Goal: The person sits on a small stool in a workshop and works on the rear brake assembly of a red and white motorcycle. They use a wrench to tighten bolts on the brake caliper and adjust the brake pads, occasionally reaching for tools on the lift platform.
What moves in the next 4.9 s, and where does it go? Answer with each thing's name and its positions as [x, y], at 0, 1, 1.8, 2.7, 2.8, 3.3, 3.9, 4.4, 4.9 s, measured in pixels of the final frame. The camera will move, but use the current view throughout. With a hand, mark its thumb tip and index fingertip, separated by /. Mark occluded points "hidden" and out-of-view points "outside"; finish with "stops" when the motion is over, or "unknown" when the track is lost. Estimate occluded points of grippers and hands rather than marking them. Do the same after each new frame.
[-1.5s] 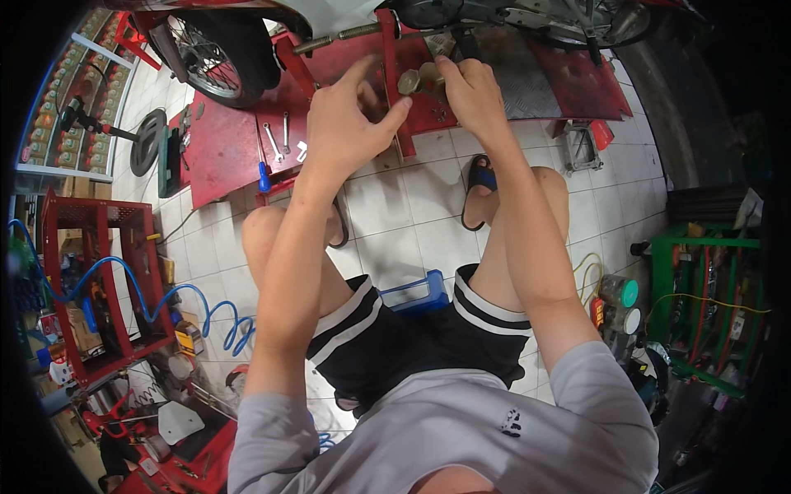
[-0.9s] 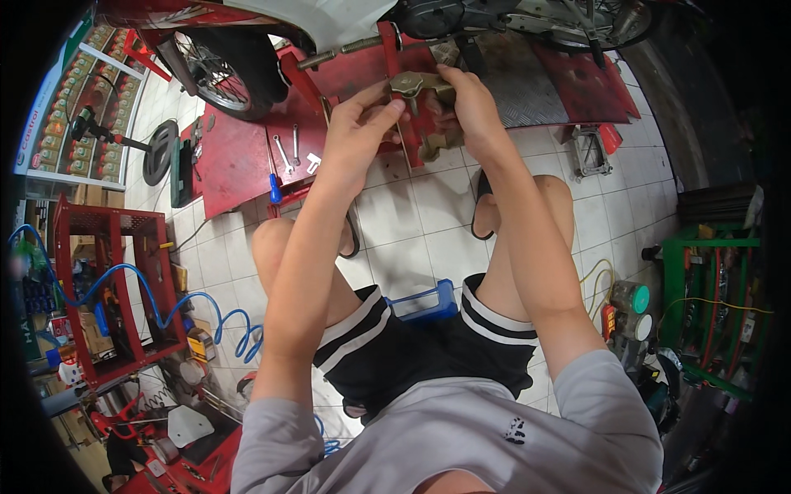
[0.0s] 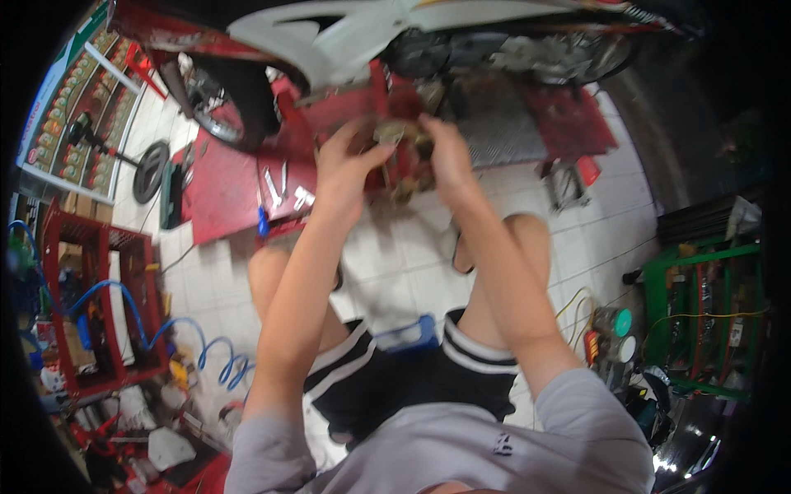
brass-coloured metal clamp bracket: [418, 158] [429, 146] [435, 136] [431, 149] [431, 153] [425, 154] [427, 149] [421, 145] [421, 147]
bolt with wide hexagonal head: [389, 133] [407, 121] [405, 123] [403, 132] [403, 136] [395, 134] [394, 136] [386, 129] [386, 127]
long bolt with round head: [400, 193] [417, 177] [420, 172] [416, 181] [415, 183] [411, 184] [423, 179] [411, 181] [410, 184]
left hand: [390, 148]/[379, 123] [394, 147]/[377, 107] [401, 144]/[389, 100] [404, 139]/[385, 94] [406, 143]/[383, 99] [401, 145]/[388, 105] [406, 147]/[387, 102] [403, 143]/[375, 99] [402, 144]/[377, 96]
right hand: [428, 116]/[408, 139] [445, 107]/[424, 131] [444, 106]/[433, 136] [437, 118]/[427, 143] [433, 120]/[426, 141] [431, 117]/[421, 149] [433, 114]/[427, 148] [423, 114]/[411, 140] [424, 112]/[414, 150]

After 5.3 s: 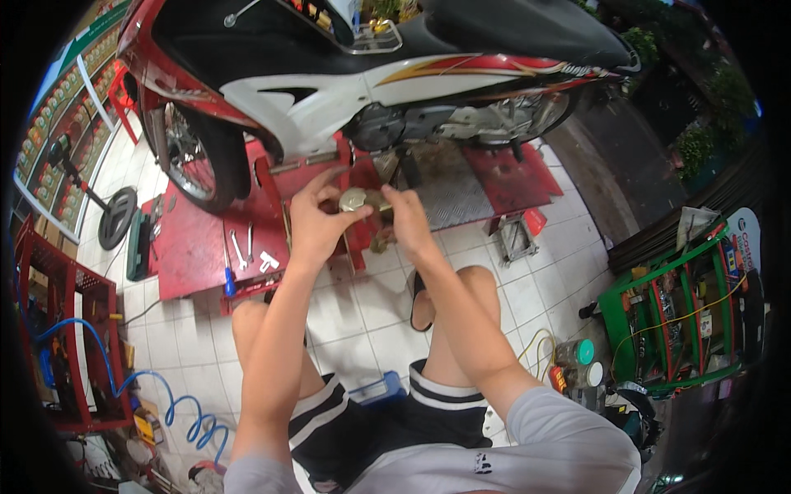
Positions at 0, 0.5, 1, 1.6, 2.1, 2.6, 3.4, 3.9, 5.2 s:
brass-coloured metal clamp bracket: [383, 217] [378, 211] [379, 215] [386, 214] [380, 218] [380, 216] [376, 219] [391, 229] [362, 229]
bolt with wide hexagonal head: [352, 200] [355, 190] [351, 197] [359, 191] [350, 196] [352, 196] [344, 198] [355, 206] [334, 223]
long bolt with round head: [377, 243] [372, 243] [374, 246] [376, 247] [375, 247] [377, 248] [376, 248] [391, 257] hidden
left hand: [363, 213]/[342, 166] [356, 210]/[354, 186] [365, 210]/[367, 188] [368, 209]/[370, 189] [363, 207]/[366, 188] [358, 209]/[362, 186] [357, 213]/[368, 191] [369, 220]/[376, 201] [356, 224]/[359, 215]
right hand: [386, 186]/[378, 219] [386, 183]/[378, 213] [387, 184]/[371, 211] [392, 184]/[377, 210] [388, 185]/[378, 216] [388, 185]/[380, 219] [379, 189]/[371, 222] [391, 193]/[388, 225] [370, 205]/[370, 218]

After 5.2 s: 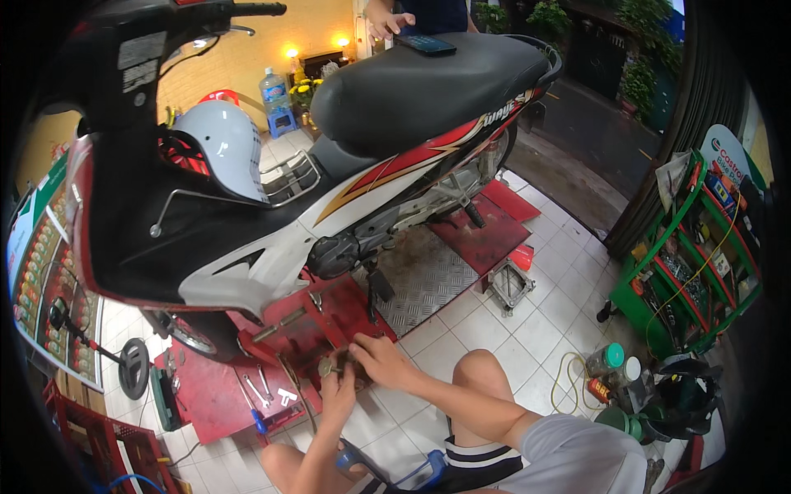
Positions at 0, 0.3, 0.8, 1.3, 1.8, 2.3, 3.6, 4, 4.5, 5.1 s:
brass-coloured metal clamp bracket: [353, 366] [379, 368] [390, 360] [394, 364] [388, 366] stops
bolt with wide hexagonal head: [328, 367] [327, 356] [346, 350] [350, 353] [344, 354] stops
left hand: [347, 363]/[348, 351] [335, 351]/[348, 347] [358, 342]/[373, 340] [363, 344]/[380, 343] [356, 346]/[373, 344] [355, 348]/[371, 346] [362, 349]/[376, 348] [363, 349]/[377, 348] [365, 351]/[379, 349] [357, 352]/[372, 349]
right hand: [350, 349]/[357, 353] [365, 311]/[373, 304] [497, 23]/[478, 33] [497, 25]/[480, 38] [490, 25]/[479, 47] [482, 27]/[471, 48] [481, 26]/[473, 48] [482, 27]/[474, 50] [481, 26]/[473, 49] [410, 239]/[400, 253]

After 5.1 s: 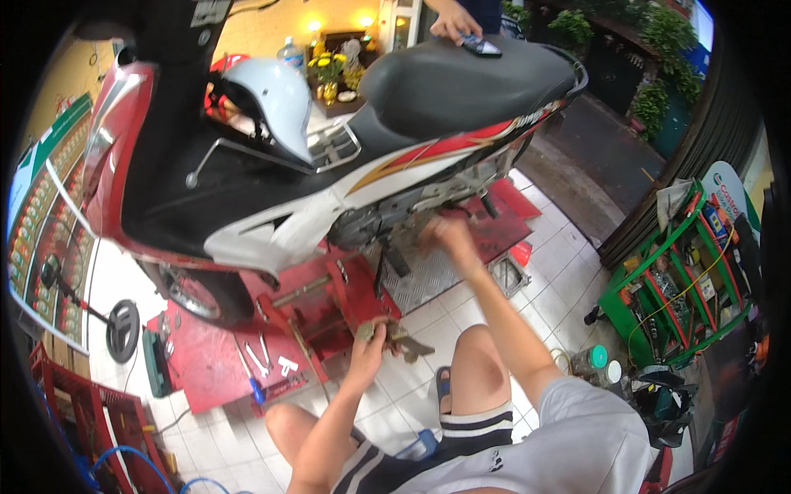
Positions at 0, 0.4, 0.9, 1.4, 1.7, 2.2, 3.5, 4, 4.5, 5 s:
brass-coloured metal clamp bracket: [405, 342] [385, 352] [363, 359] [355, 360] [359, 360] [367, 361] stops
bolt with wide hexagonal head: [366, 331] [342, 325] [322, 338] [311, 341] [316, 341] [321, 341] [311, 342] [314, 336] stops
long bolt with round head: [404, 354] [390, 376] [359, 386] [352, 387] [357, 388] [366, 389] stops
left hand: [379, 325]/[392, 322] [361, 321]/[373, 321] [329, 347]/[332, 339] [311, 347]/[314, 337] [318, 347]/[318, 336] [323, 343]/[324, 332] [323, 345]/[320, 335] [325, 343]/[325, 332] stops
right hand: [445, 222]/[433, 234] [385, 338]/[365, 340] [352, 348]/[349, 354] [339, 344]/[342, 355] [342, 343]/[346, 354] [349, 345]/[351, 353] [344, 349]/[348, 357] [349, 346]/[353, 355] stops

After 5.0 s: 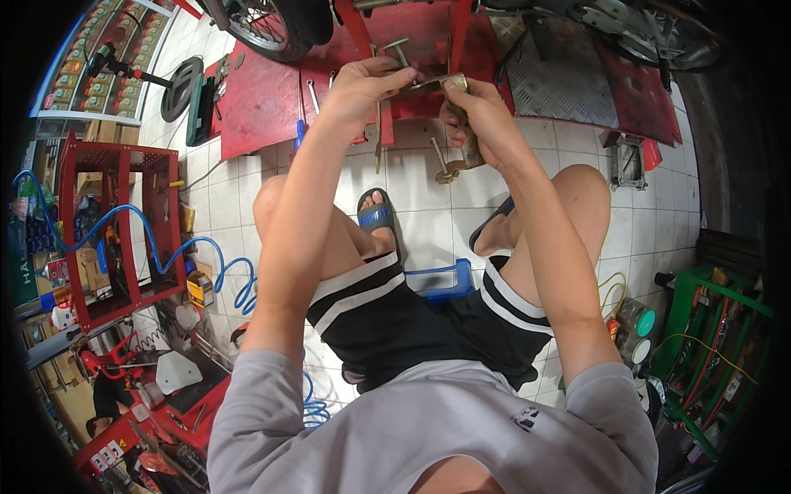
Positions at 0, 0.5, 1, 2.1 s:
brass-coloured metal clamp bracket: [462, 122] [466, 120] [462, 118] [512, 118]
bolt with wide hexagonal head: [400, 53] [406, 55] [405, 57] [317, 90]
long bolt with round head: [441, 159] [447, 159] [455, 156] [496, 149]
left hand: [412, 70]/[416, 65] [417, 71]/[423, 63] [417, 72]/[422, 70] [335, 91]/[336, 90]
right hand: [446, 84]/[444, 98] [448, 85]/[447, 99] [454, 87]/[448, 97] [499, 81]/[491, 90]

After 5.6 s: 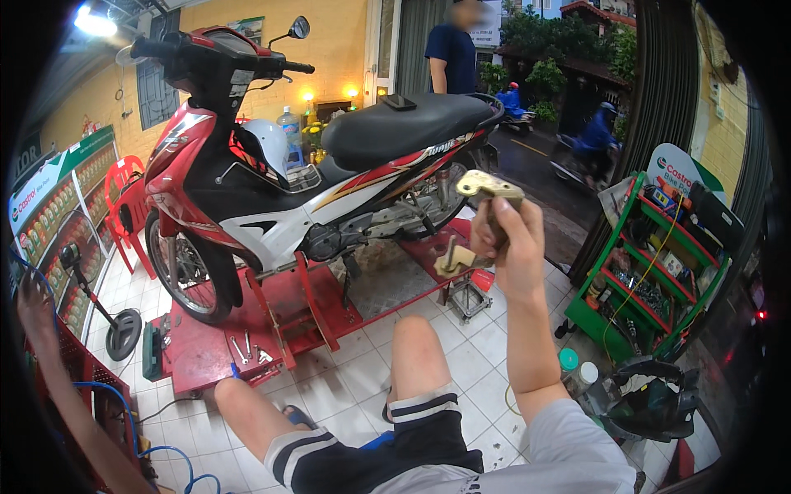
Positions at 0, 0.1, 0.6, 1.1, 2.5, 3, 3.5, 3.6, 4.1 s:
brass-coloured metal clamp bracket: [489, 220] [444, 225] [318, 259] [332, 275] [350, 283] stops
long bolt with round head: [449, 254] [408, 260] [319, 287] [308, 278] [332, 283] stops
right hand: [497, 198]/[474, 204] [449, 204]/[432, 212] [312, 256]/[311, 261] [342, 247]/[341, 259] [362, 251]/[361, 261] [364, 251]/[362, 261] stops

